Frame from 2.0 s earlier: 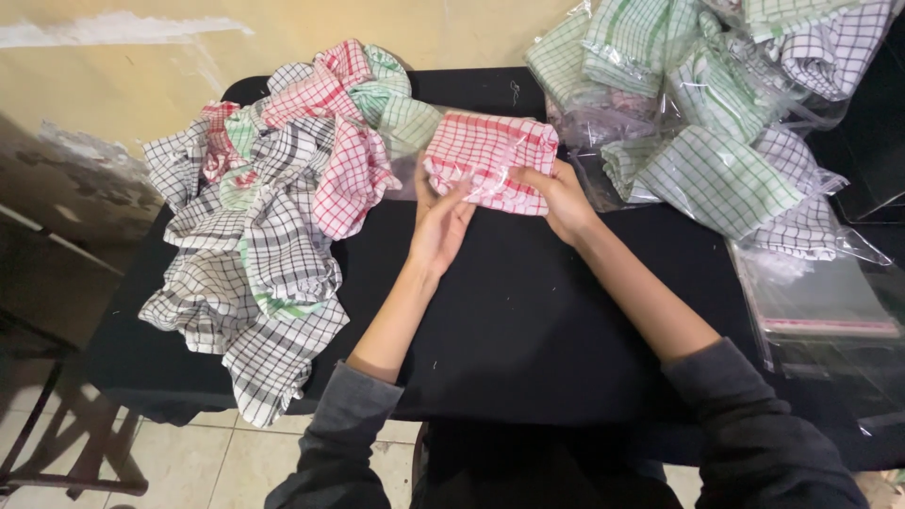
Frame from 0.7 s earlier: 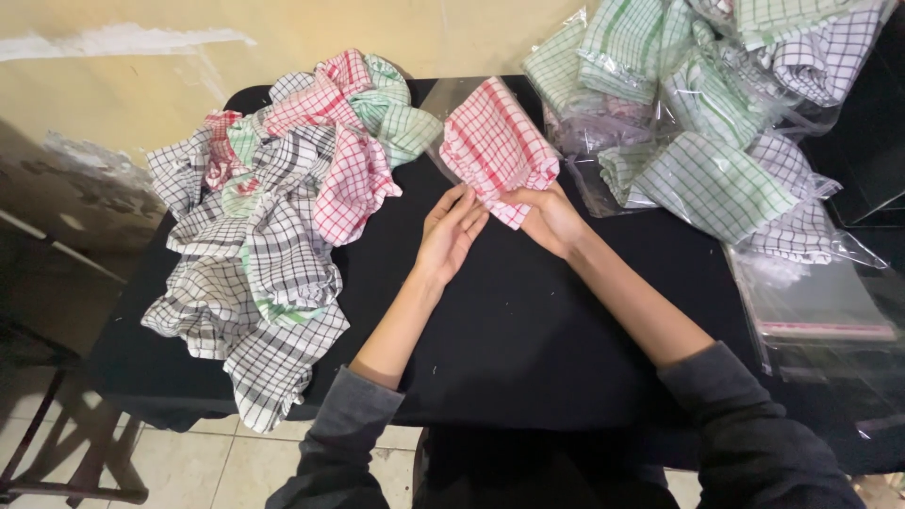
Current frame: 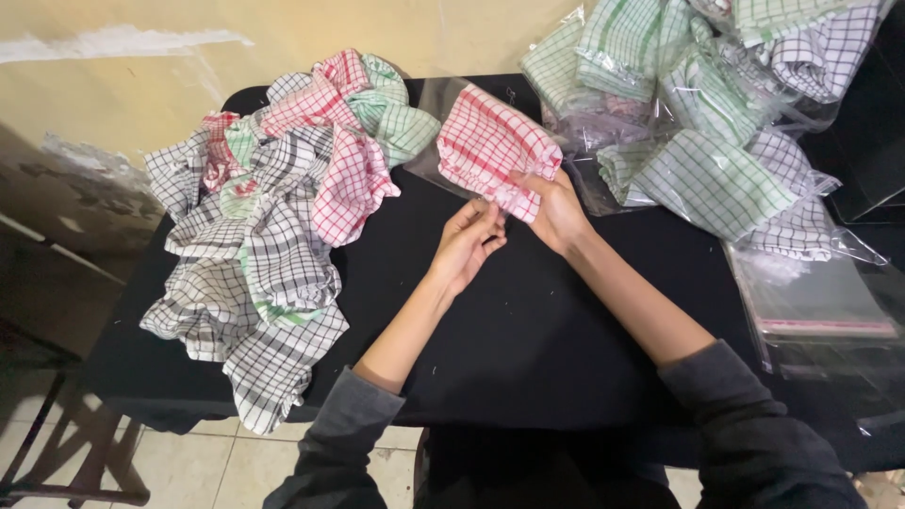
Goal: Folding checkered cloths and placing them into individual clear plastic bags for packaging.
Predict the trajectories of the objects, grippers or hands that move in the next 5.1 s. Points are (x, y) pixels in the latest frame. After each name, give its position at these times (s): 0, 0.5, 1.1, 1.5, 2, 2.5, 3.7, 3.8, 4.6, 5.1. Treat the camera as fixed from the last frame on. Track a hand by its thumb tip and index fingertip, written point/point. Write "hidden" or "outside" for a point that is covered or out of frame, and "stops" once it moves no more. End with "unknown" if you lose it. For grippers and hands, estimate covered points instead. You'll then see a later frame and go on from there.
red checkered cloth in clear plastic bag: (495, 150) (476, 166) (446, 164) (462, 172) (429, 166) (418, 163) (426, 173) (439, 174) outside outside
left hand: (495, 206)/(495, 214) (452, 178)/(451, 183) (432, 174)/(434, 166) (459, 179)/(463, 174) (435, 169)/(412, 160) (402, 165)/(411, 152) (436, 177)/(423, 157) (453, 181)/(438, 161) (417, 192)/(415, 174) (425, 193)/(422, 179)
right hand: (510, 171)/(511, 144) (499, 173)/(494, 162) (493, 184)/(484, 173) (494, 190)/(487, 188) (463, 212)/(464, 203) (504, 171)/(483, 164) (528, 140)/(515, 151) (497, 169)/(498, 159) outside (777, 50)/(794, 47)

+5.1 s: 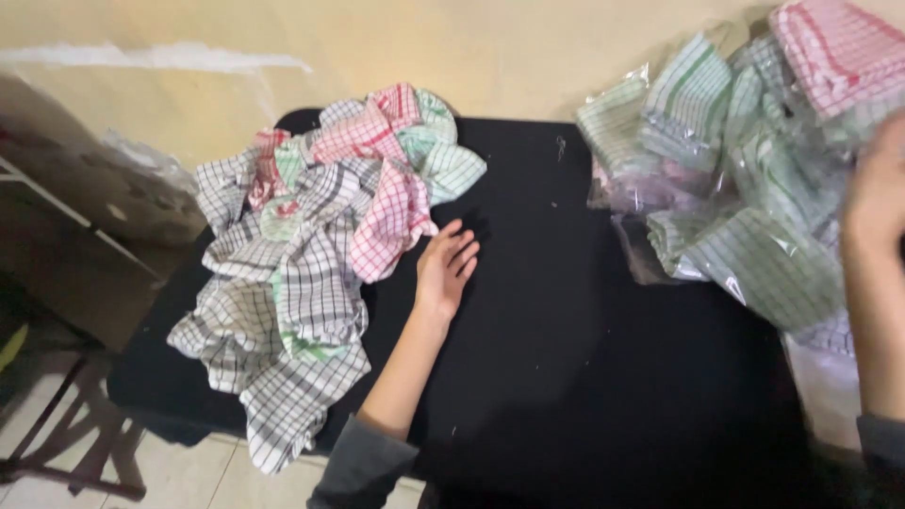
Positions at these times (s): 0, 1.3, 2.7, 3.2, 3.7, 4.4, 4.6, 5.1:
red and white checkered cloth: (368, 129) (368, 129) (379, 114) (466, 160) (694, 277) (625, 348) (609, 368) (604, 364)
left hand: (459, 238)/(457, 222) (292, 155)/(295, 170) (380, 78)/(372, 81) unknown
right hand: (854, 138)/(873, 137) (576, 338)/(563, 307) (571, 335)/(558, 302) (578, 323)/(565, 291) (886, 175)/(887, 98) (616, 202)/(660, 163) (583, 234)/(603, 190) (609, 228)/(606, 216)

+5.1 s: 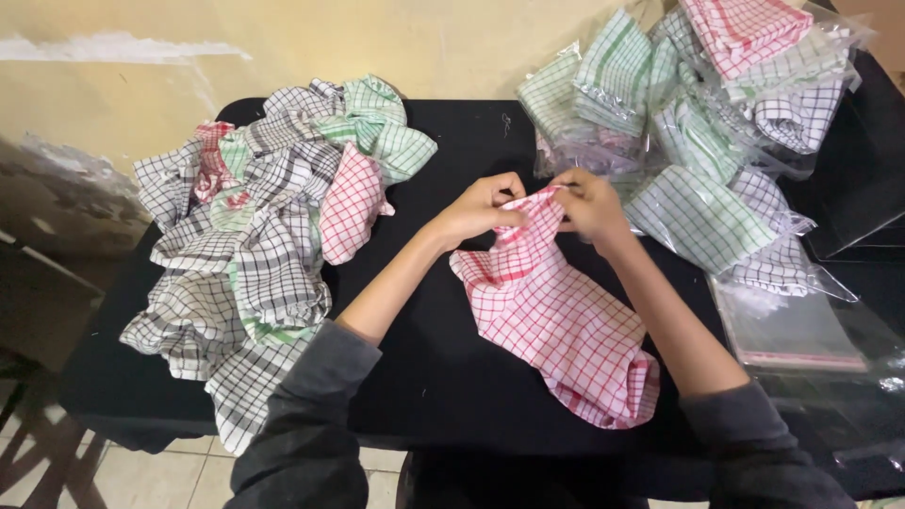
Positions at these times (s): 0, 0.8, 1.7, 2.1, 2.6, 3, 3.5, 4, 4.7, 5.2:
red and white checkered cloth: (556, 308) (543, 234) (522, 216) (512, 243) (537, 263) (530, 259) (546, 287) (528, 322) (511, 318) (526, 317)
left hand: (530, 221)/(525, 207) (386, 138)/(392, 131) (319, 141)/(326, 146) (311, 141)/(321, 143) (411, 191)/(382, 169) (480, 378)/(475, 350) (390, 329)/(380, 335) (383, 399)/(385, 386) (409, 242)/(411, 215) (388, 223)/(404, 219)
right hand: (554, 192)/(551, 182) (593, 223)/(605, 200) (645, 208)/(639, 204) (655, 193)/(638, 206) (643, 216)/(644, 210) (662, 319)/(667, 234) (745, 306)/(724, 296) (695, 323)/(684, 320) (588, 287)/(584, 264) (638, 259)/(642, 243)

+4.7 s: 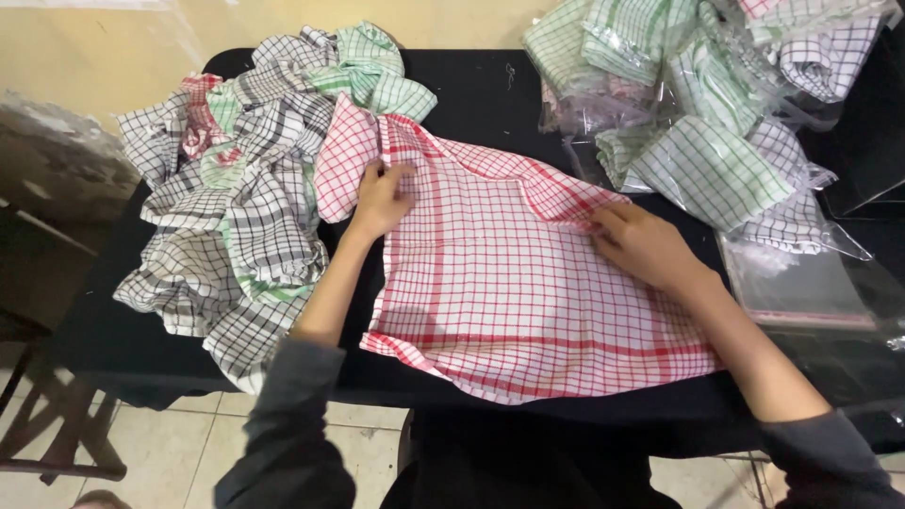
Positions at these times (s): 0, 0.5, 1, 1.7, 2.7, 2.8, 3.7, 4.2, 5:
red and white checkered cloth: (516, 276) (531, 274) (541, 269) (530, 264) (536, 259) (535, 259) (530, 222) stops
left hand: (411, 199)/(413, 171) (390, 178)/(406, 174) (410, 175)/(413, 162) (418, 203)/(424, 169) (490, 408)/(524, 372) (490, 411)/(518, 369) (524, 296)/(537, 282) (457, 242)/(476, 238) (411, 230)/(413, 225)
right hand: (597, 242)/(592, 219) (649, 213)/(654, 198) (666, 187)/(661, 192) (670, 192)/(654, 163) (609, 235)/(603, 221) (605, 246)/(598, 237) (577, 299)/(576, 284) (631, 286)/(622, 258) (682, 248)/(671, 243)

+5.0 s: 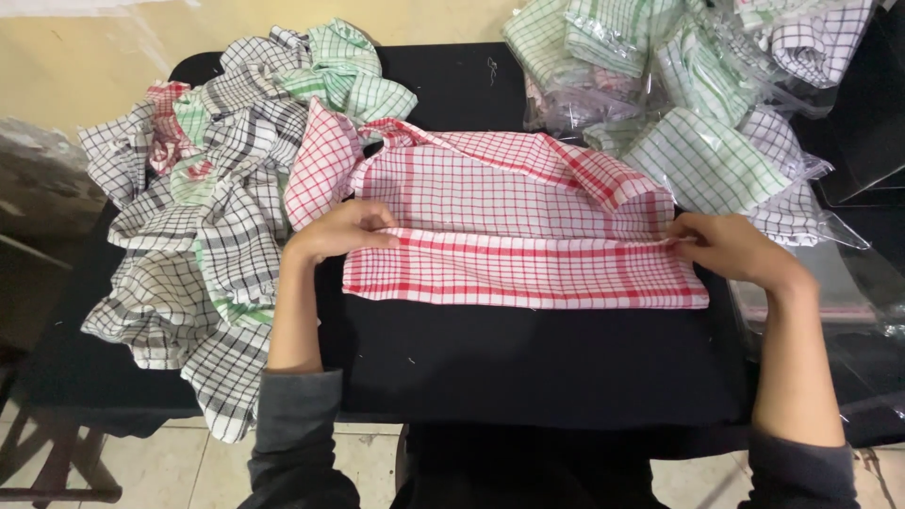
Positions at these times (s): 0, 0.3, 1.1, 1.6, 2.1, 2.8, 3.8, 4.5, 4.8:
left hand: (397, 243)/(399, 237) (386, 244)/(380, 241) (381, 210)/(366, 204) (376, 225)/(371, 205) (375, 226)/(373, 206) (369, 202)/(364, 200) (397, 193)/(398, 156) (399, 189)/(384, 164) (376, 195)/(367, 140)
right hand: (679, 248)/(667, 242) (681, 242)/(673, 239) (680, 218)/(678, 217) (674, 226)/(674, 226) (673, 228)/(676, 227) (675, 209)/(685, 205) (603, 236)/(598, 205) (642, 197)/(643, 181) (677, 183)/(679, 181)

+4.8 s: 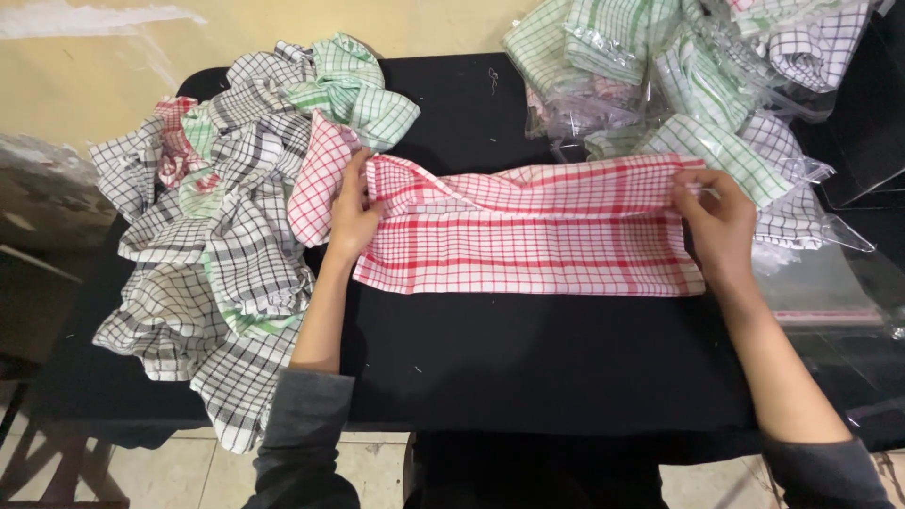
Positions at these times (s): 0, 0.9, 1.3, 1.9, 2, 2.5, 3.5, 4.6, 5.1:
red and white checkered cloth: (526, 226) (519, 215) stops
left hand: (378, 203)/(369, 149) (353, 137)/(350, 134) (396, 151)/(376, 115) (393, 237)/(388, 228) (391, 235)/(384, 233) (386, 218)/(383, 207) (376, 199)/(374, 176) (383, 219)/(366, 182) (369, 266)/(382, 231)
right hand: (676, 187)/(678, 184) (702, 122)/(684, 106) (683, 123)/(679, 95) (636, 232)/(635, 222) (636, 234)/(639, 219) (641, 236)/(639, 219) (660, 201)/(663, 174) (674, 210)/(663, 193) (679, 290)/(671, 260)

